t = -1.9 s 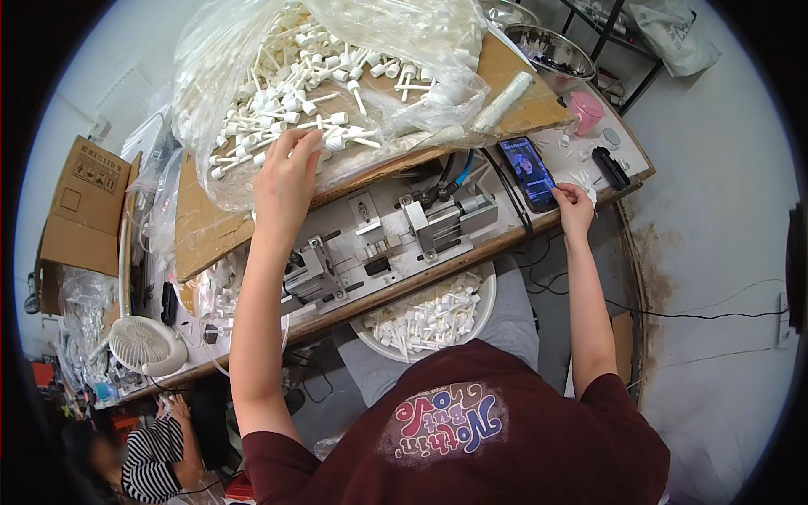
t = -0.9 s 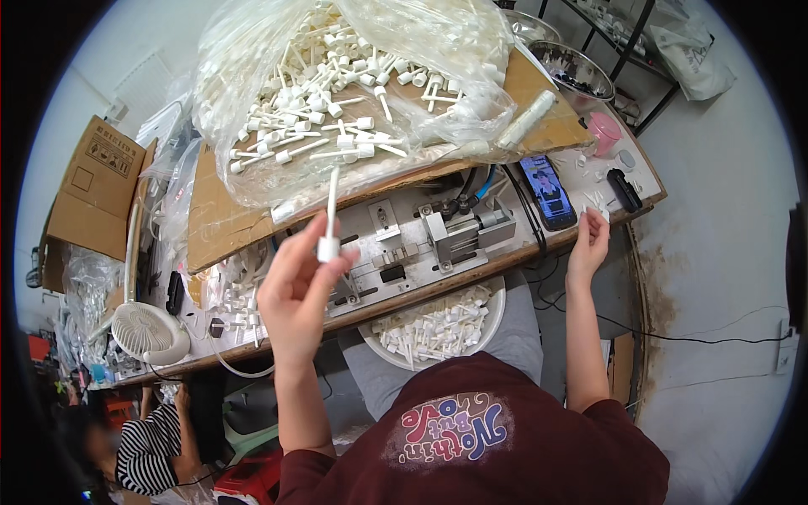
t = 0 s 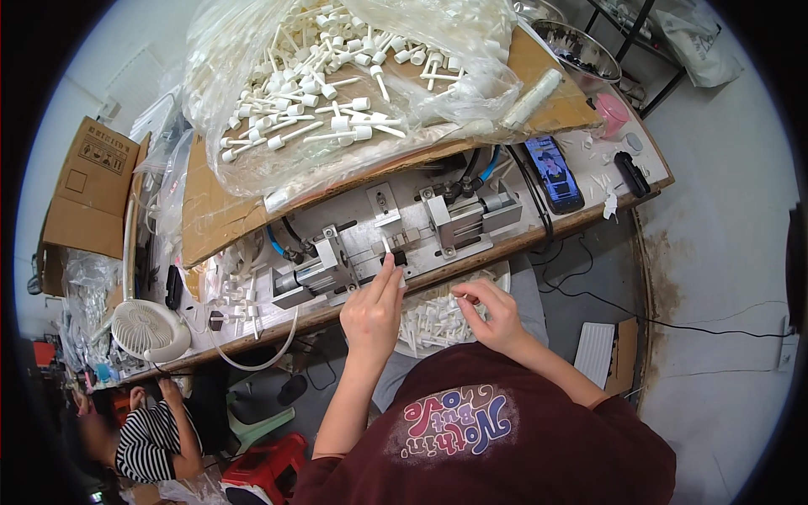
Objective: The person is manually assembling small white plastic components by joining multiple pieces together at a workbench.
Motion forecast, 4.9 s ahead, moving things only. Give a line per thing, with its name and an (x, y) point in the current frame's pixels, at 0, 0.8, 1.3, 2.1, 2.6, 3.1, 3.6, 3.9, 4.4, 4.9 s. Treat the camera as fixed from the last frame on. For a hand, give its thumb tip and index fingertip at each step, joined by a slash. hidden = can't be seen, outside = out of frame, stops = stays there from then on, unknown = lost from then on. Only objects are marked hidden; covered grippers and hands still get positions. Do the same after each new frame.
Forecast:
white plastic cap with stem: hidden hidden hidden hidden hidden hidden (320, 189) (355, 268) (387, 250) (385, 245)
white plastic cap with stem: hidden hidden hidden hidden hidden hidden (364, 170) (397, 258) (466, 256) (475, 257)
left hand: (401, 289)/(398, 271) (400, 284)/(397, 269) (400, 283)/(395, 269) (437, 338)/(431, 299) (432, 346)/(429, 312) (435, 345)/(429, 311) (369, 302)/(355, 277) (396, 298)/(377, 272) (396, 290)/(395, 271) (398, 287)/(395, 268)
right hand: (463, 301)/(459, 291) (455, 307)/(450, 301) (454, 315)/(448, 307) (324, 153)/(329, 109) (336, 139)/(341, 113) (341, 120)/(338, 112) (343, 191)/(339, 182) (386, 274)/(378, 264) (452, 250)/(444, 257) (459, 254)/(450, 265)

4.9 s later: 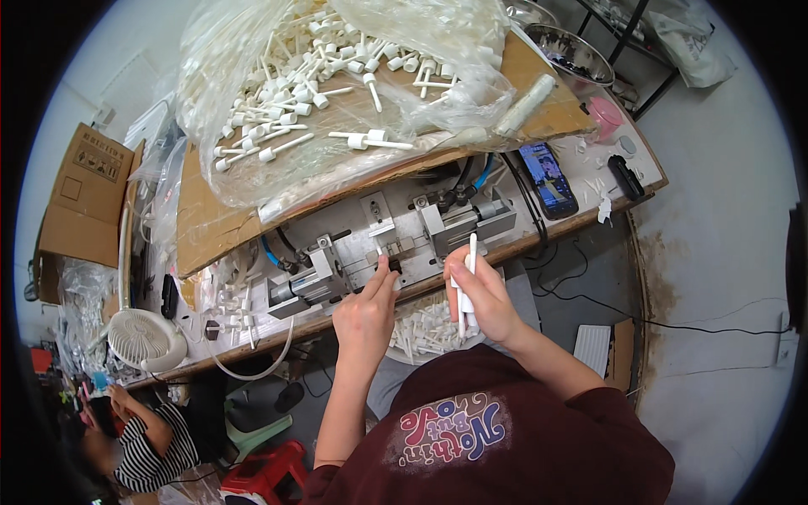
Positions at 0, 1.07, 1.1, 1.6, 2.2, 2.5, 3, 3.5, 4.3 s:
white plastic cap with stem: (471, 265) (386, 276) (385, 274) (381, 252) (388, 275) hidden hidden hidden hidden
white plastic cap with stem: (461, 309) (465, 286) (463, 283) (462, 263) (456, 286) (433, 308) (382, 253) (385, 258) hidden
white plastic cap with stem: hidden (478, 299) (479, 297) (480, 281) (473, 282) (463, 283) (474, 305) (449, 309) (383, 252)
white plastic cap with stem: (369, 135) (369, 135) (369, 135) (369, 135) (369, 135) (369, 135) (369, 135) (369, 135) (340, 137)
left hand: (393, 294)/(391, 276) (392, 305)/(388, 286) (391, 303)/(389, 284) (391, 294)/(392, 277) (444, 331)/(441, 311) (433, 332)/(433, 313) (394, 294)/(394, 276) (411, 304)/(407, 278) (393, 293)/(392, 275)
right hand: (455, 262)/(446, 273) (441, 303)/(452, 302) (443, 300)/(453, 304) (461, 278)/(458, 294) (447, 282)/(444, 297) (443, 279)/(433, 294) (467, 272)/(454, 298) (452, 281)/(441, 286) (357, 151)/(358, 135)

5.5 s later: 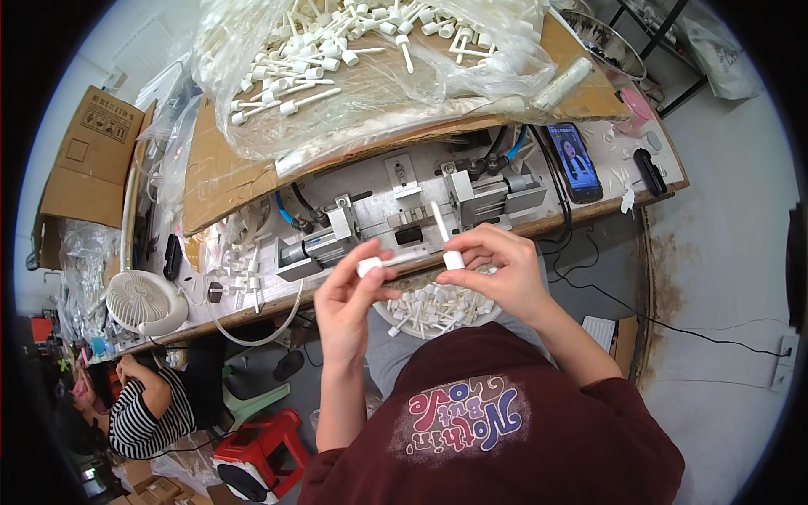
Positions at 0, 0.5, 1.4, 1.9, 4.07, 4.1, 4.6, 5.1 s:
white plastic cap with stem: (383, 264) (367, 266) (398, 272) (408, 226) hidden hidden hidden hidden
white plastic cap with stem: (448, 246) (406, 221) (417, 259) hidden hidden hidden hidden hidden
left hand: (375, 270)/(374, 241) (382, 294)/(367, 264) (407, 299)/(401, 275) (415, 269)/(415, 249) (454, 330)/(424, 278) (454, 330)/(425, 279) (449, 325)/(433, 282) (420, 285)/(403, 258)
right hand: (447, 278)/(444, 245) (422, 266)/(413, 249) (598, 177)/(589, 175) (609, 181)/(597, 160) (383, 66)/(358, 38) (385, 65)/(363, 34) (398, 67)/(388, 55) (416, 70)/(411, 37)

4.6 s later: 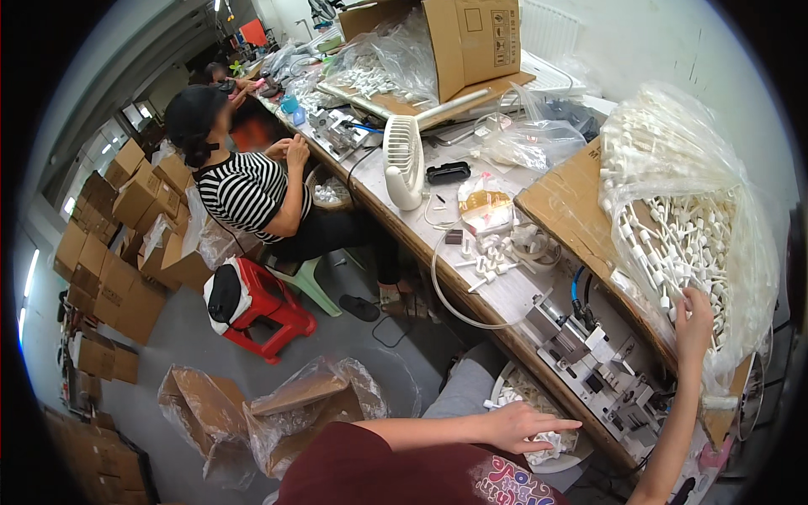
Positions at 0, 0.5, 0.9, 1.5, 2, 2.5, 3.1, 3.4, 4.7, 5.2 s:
white plastic cap with stem: hidden (702, 319) (664, 342) (604, 419) (597, 403) (600, 373) (600, 373) (602, 373) hidden hidden
white plastic cap with stem: hidden hidden hidden hidden hidden hidden hidden hidden (655, 352) (599, 380)
white plastic cap with stem: hidden hidden hidden (682, 333) (682, 333) (682, 333) (682, 333) (682, 333) (629, 383) (619, 421)
white plastic cap with stem: hidden hidden hidden hidden hidden hidden hidden hidden (662, 370) (637, 425)
left hand: (547, 448)/(580, 420) (579, 415)/(601, 396) (622, 380)/(646, 349) (581, 431)/(603, 423) (572, 420)/(592, 411) (574, 397)/(587, 389) (575, 398)/(586, 391) (576, 400)/(589, 392) (611, 397)/(632, 374) (575, 403)/(591, 393)
right hand: (687, 303)/(691, 290) (701, 328)/(715, 309) (656, 356)/(671, 343) (639, 399)/(625, 387) (620, 395)/(621, 379) (678, 390)/(682, 383) (685, 456)/(689, 450) (693, 395)/(702, 389) (651, 359)/(629, 367) (630, 412)/(609, 417)

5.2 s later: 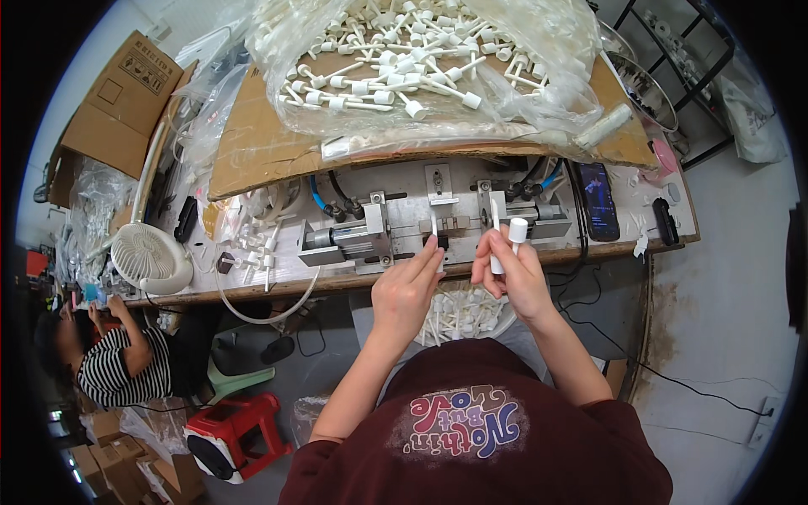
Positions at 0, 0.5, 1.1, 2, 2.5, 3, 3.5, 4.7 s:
white plastic cap with stem: (496, 249) (492, 240) (440, 256) hidden hidden hidden hidden hidden
white plastic cap with stem: (518, 235) (518, 248) (507, 245) (455, 270) (437, 248) (435, 226) (434, 253) hidden
white plastic cap with stem: (465, 97) (465, 97) (465, 97) (465, 97) (465, 97) (458, 124) (452, 237) hidden
left hand: (439, 273)/(440, 253) (438, 271)/(439, 252) (444, 285)/(445, 263) (439, 278)/(455, 263) (434, 281)/(440, 260) (437, 270)/(440, 251) (384, 180)/(379, 166) (355, 128)/(346, 118)
right hand: (495, 231)/(479, 256) (495, 248)/(477, 264) (487, 240)/(473, 244) (464, 278)/(453, 251) (478, 100)/(475, 69) (461, 141)/(455, 119) (459, 269)/(458, 252) (394, 93)/(406, 53)

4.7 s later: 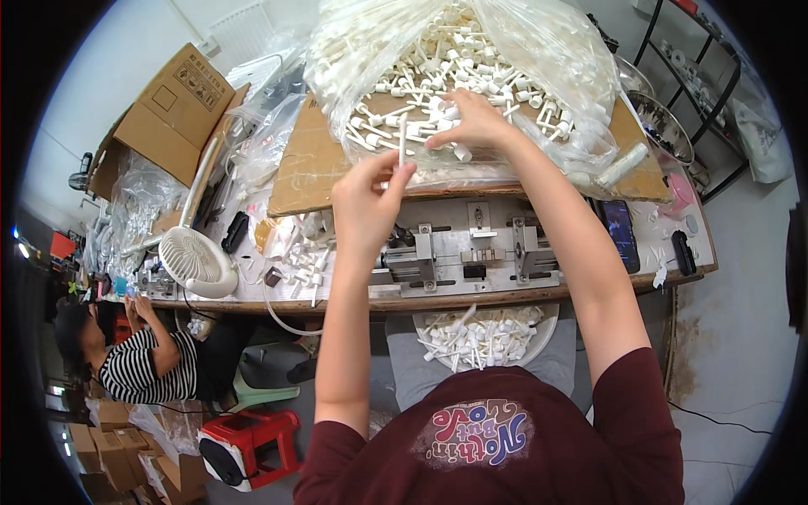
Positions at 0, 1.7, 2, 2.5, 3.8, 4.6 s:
white plastic cap with stem: hidden (497, 289) (475, 283) (469, 259) hidden hidden
white plastic cap with stem: hidden (503, 246) (530, 235) (514, 283) (469, 261) hidden
white plastic cap with stem: hidden (507, 257) (530, 247) (519, 292) (502, 279) (465, 257)
left hand: (408, 168)/(400, 159) (492, 312)/(492, 281) (478, 311)/(482, 289) (473, 301)/(474, 280) (472, 303)/(475, 284) outside
right hand: (436, 138)/(445, 101) (506, 240)/(497, 234) (524, 236)/(519, 227) (512, 285)/(509, 265) (500, 304)/(505, 284) (472, 296)/(476, 294)

